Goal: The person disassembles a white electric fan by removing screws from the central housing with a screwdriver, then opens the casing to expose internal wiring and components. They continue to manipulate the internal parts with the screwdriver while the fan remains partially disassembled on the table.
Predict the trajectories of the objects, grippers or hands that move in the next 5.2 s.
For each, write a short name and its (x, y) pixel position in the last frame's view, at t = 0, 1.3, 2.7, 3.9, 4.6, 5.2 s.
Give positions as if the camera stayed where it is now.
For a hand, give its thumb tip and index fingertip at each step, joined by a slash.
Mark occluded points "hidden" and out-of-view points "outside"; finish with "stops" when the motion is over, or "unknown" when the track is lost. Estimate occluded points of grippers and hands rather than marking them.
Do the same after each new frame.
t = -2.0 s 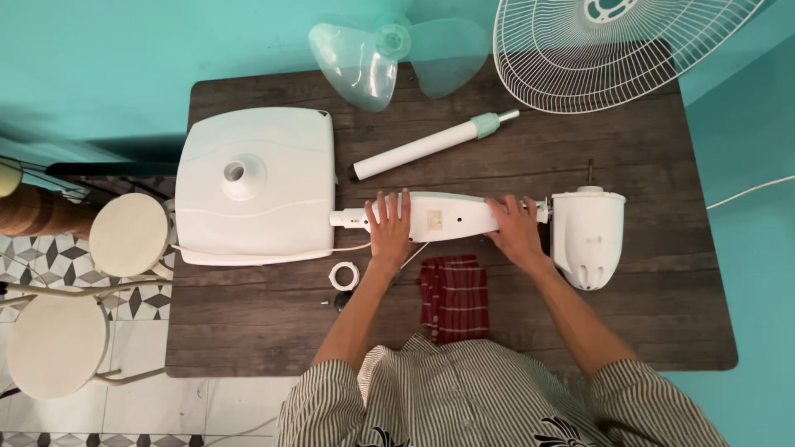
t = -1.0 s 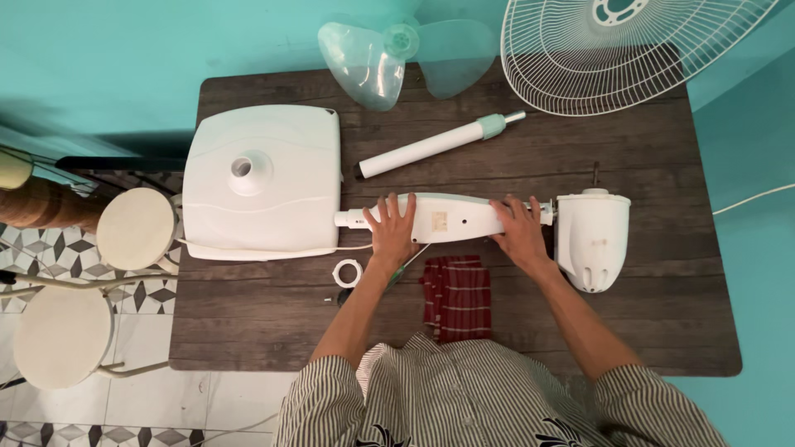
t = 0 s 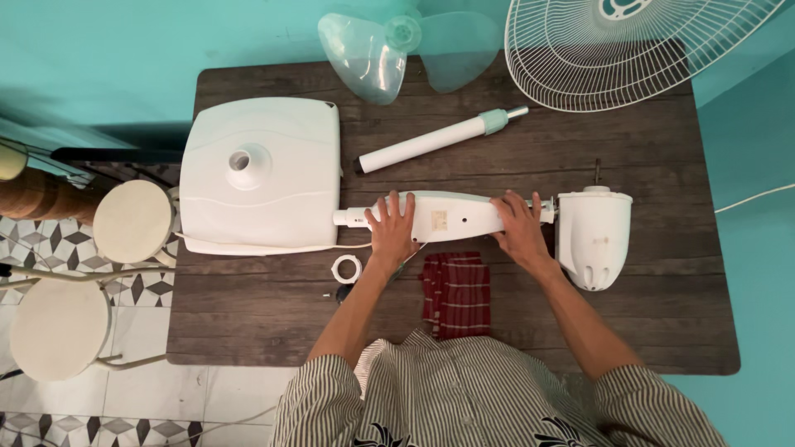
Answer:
green-handled screwdriver: (406, 261) (410, 264) (446, 235) (462, 223) (460, 225) hidden
left hand: (416, 246)/(409, 195) (414, 269)/(400, 251) (435, 253)/(435, 241) (462, 246)/(460, 242) (462, 242)/(461, 242) (456, 242)/(453, 229)

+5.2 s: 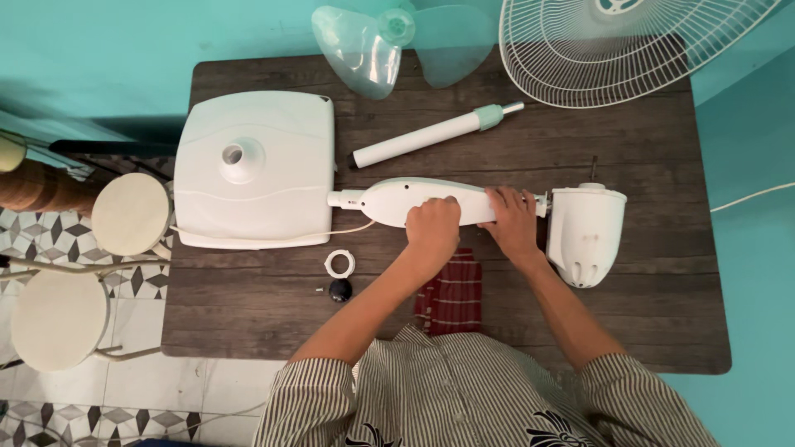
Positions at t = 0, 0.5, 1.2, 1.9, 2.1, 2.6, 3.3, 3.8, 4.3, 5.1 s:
left hand: (448, 231)/(445, 218) (446, 227)/(447, 213) (447, 242)/(443, 234) (445, 253)/(446, 232) (446, 249)/(445, 232) (449, 242)/(443, 240) (459, 249)/(450, 247) (456, 244)/(448, 245) (460, 250)/(453, 244) (457, 239)/(448, 239)

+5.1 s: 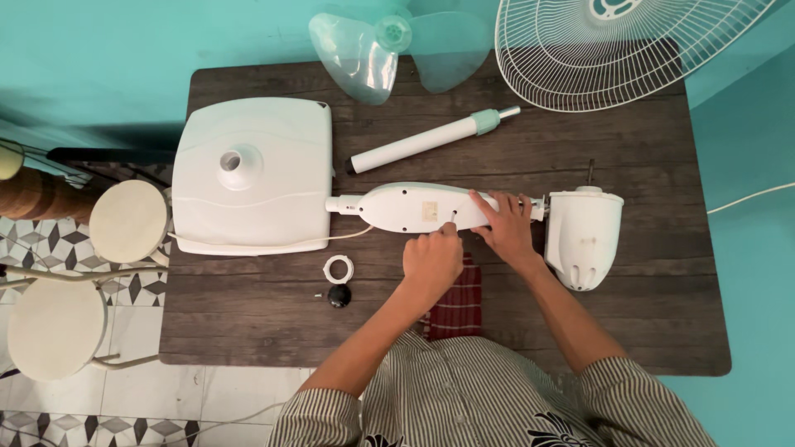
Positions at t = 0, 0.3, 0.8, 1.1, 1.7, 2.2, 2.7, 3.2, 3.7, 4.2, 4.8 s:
left hand: (456, 242)/(446, 242) (463, 234)/(446, 239) (458, 246)/(442, 237) (463, 240)/(446, 240) (451, 255)/(440, 232) (462, 241)/(445, 213) (453, 252)/(441, 238) (467, 242)/(446, 219) (459, 247)/(440, 238) (468, 251)/(454, 230) (463, 243)/(438, 246)

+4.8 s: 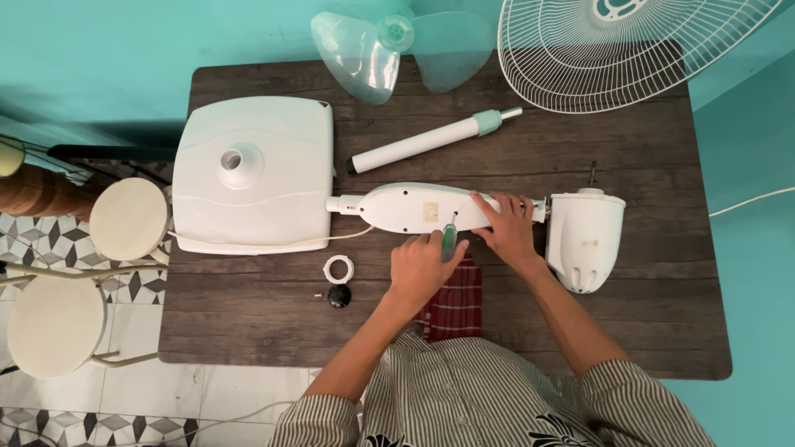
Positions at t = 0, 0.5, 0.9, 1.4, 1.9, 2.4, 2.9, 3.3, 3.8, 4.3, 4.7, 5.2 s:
left hand: (463, 244)/(437, 247) (457, 254)/(451, 228) (457, 250)/(444, 237) (463, 246)/(451, 231) (456, 246)/(439, 234) (460, 244)/(449, 218) (451, 252)/(442, 232) (462, 240)/(438, 240) (448, 258)/(446, 232) (464, 248)/(441, 241) (470, 259)/(452, 236) (461, 251)/(441, 244)

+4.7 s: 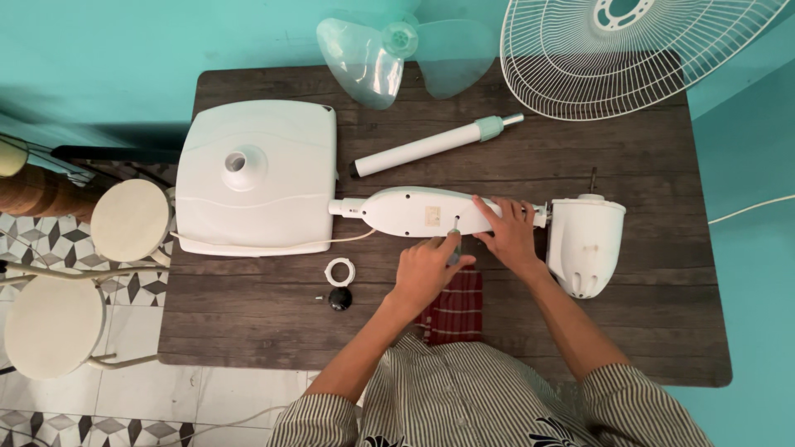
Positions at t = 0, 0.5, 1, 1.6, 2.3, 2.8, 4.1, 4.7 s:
left hand: (472, 260)/(454, 238) (463, 252)/(443, 245) (464, 260)/(453, 234) (463, 248)/(439, 246) (456, 255)/(445, 234) (469, 248)/(444, 225) (475, 255)/(451, 235) (462, 253)/(445, 250)

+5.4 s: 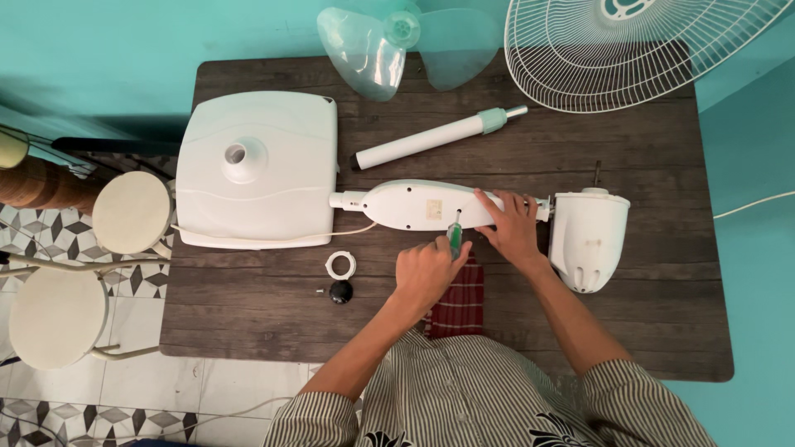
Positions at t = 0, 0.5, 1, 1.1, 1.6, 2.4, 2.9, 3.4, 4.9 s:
left hand: (468, 246)/(441, 261) (467, 243)/(446, 225) (474, 254)/(451, 237) (458, 257)/(448, 233) (476, 250)/(443, 249) (466, 253)/(445, 249) (473, 255)/(453, 230) (472, 251)/(446, 248) (477, 258)/(459, 235)

